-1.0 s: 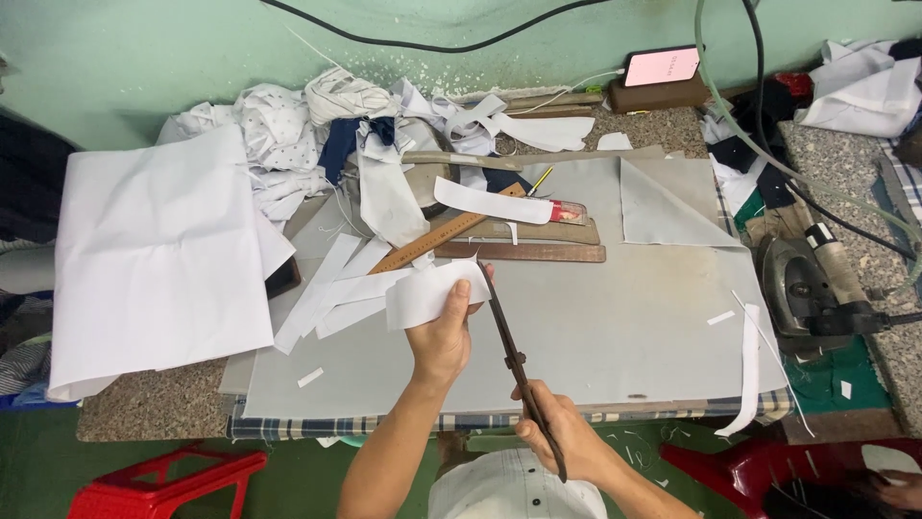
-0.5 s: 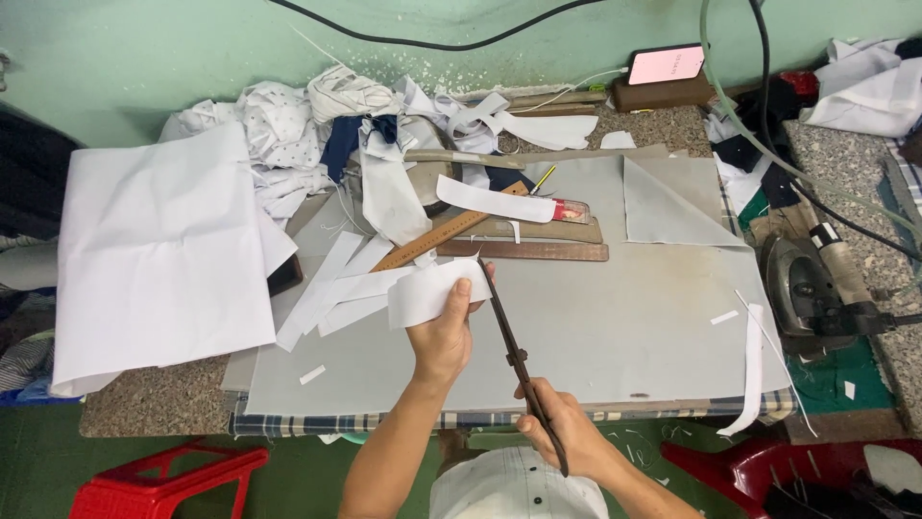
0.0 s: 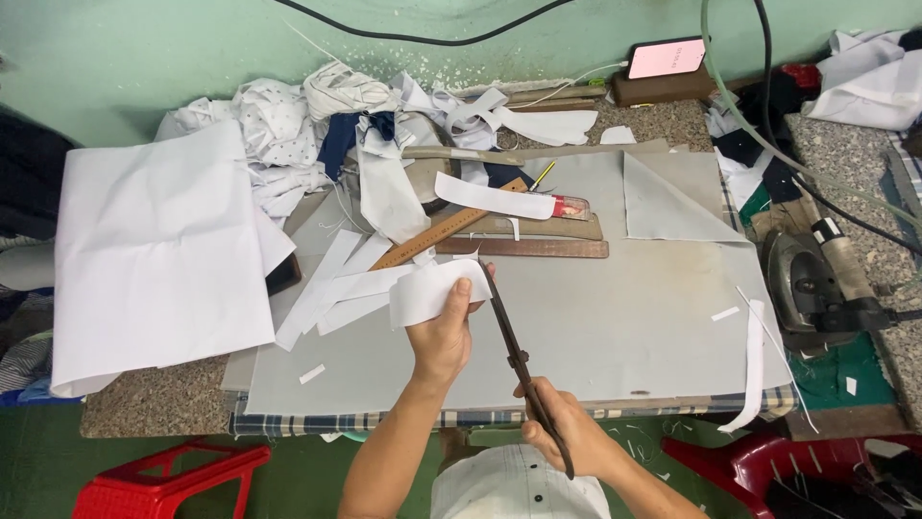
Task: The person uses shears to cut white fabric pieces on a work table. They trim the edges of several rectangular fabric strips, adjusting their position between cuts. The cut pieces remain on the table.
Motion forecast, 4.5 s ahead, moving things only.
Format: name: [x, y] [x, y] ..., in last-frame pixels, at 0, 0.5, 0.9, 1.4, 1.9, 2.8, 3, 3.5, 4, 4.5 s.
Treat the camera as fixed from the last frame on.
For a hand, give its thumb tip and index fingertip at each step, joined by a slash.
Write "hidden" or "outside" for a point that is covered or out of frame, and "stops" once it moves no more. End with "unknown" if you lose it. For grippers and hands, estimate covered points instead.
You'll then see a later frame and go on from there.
large dark tailor's shears: [517, 359] [518, 358] [515, 358] [546, 297] [491, 279] [555, 299] [551, 314] stops
white fabric strip with rounded corners: [436, 291] [434, 292] [433, 293] [442, 325] [398, 358] [440, 337] [451, 347] [447, 344] [451, 346] [457, 363]
left hand: [464, 284]/[448, 260] [464, 285]/[449, 261] [462, 285]/[442, 260] [482, 330]/[486, 304] [410, 386]/[403, 370] [481, 343]/[440, 327] [506, 353]/[457, 336] [506, 358]/[453, 339] [501, 363]/[463, 345] [503, 351]/[470, 347]
right hand: [524, 425]/[513, 402] [521, 423]/[517, 403] [520, 421]/[519, 405] [528, 364]/[526, 348] [460, 349]/[474, 324] [565, 338]/[582, 336] [568, 350]/[578, 333] stops

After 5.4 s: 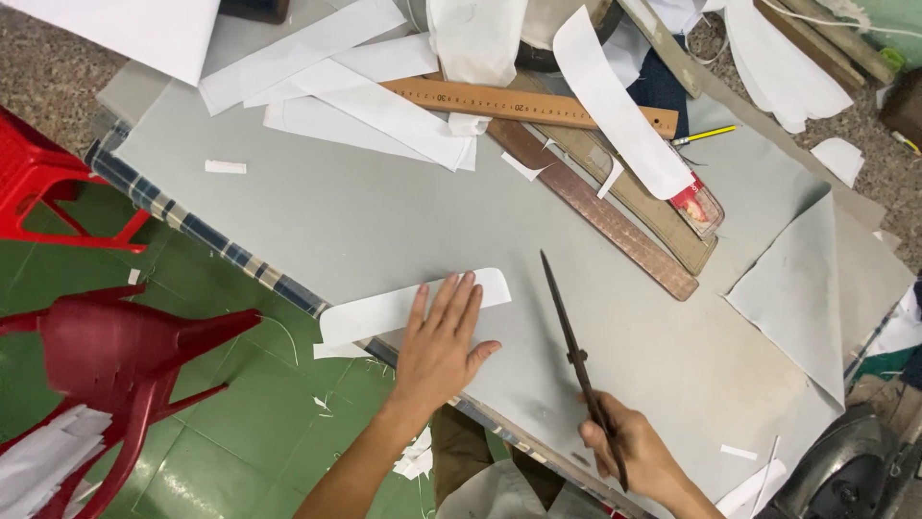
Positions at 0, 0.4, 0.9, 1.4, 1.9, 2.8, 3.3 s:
large dark tailor's shears: [576, 358] [555, 421] [541, 401] [542, 400] [543, 400] [591, 375] [585, 369]
white fabric strip with rounded corners: [415, 306] [414, 308] [414, 311] [414, 311] [414, 311] [414, 311] [388, 265]
left hand: [500, 341]/[476, 284] [507, 328]/[500, 280] [506, 329]/[501, 280] [507, 328]/[501, 280] [507, 327]/[501, 280] [410, 242]/[381, 206] [370, 269]/[387, 267]
right hand: [580, 423]/[570, 405] [569, 483]/[555, 484] [541, 459]/[537, 454] [542, 456]/[538, 455] [542, 457]/[539, 462] [574, 451]/[576, 425] [572, 433]/[576, 421]

